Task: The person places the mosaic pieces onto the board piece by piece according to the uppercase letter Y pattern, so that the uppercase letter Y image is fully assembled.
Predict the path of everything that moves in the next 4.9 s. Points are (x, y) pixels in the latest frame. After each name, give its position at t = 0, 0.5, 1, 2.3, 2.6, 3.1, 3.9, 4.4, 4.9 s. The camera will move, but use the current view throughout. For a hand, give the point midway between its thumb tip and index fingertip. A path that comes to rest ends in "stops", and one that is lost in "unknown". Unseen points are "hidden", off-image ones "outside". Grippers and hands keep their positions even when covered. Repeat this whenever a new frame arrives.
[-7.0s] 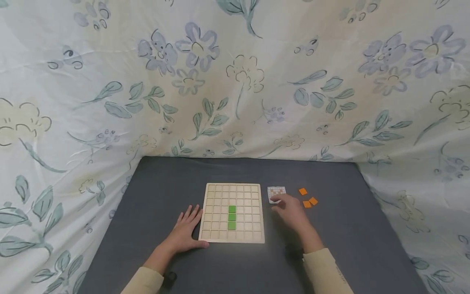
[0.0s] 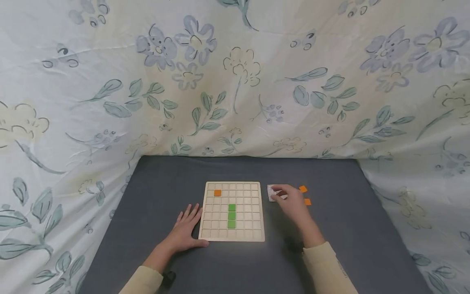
orange square mosaic tile: (308, 202) (308, 202) (308, 202) (295, 197) (287, 196) (277, 187) (259, 191) (246, 192) (234, 195)
right hand: (273, 193) (294, 194) (309, 199) (298, 198) (289, 196) (277, 190) (259, 193) (245, 194) (233, 197)

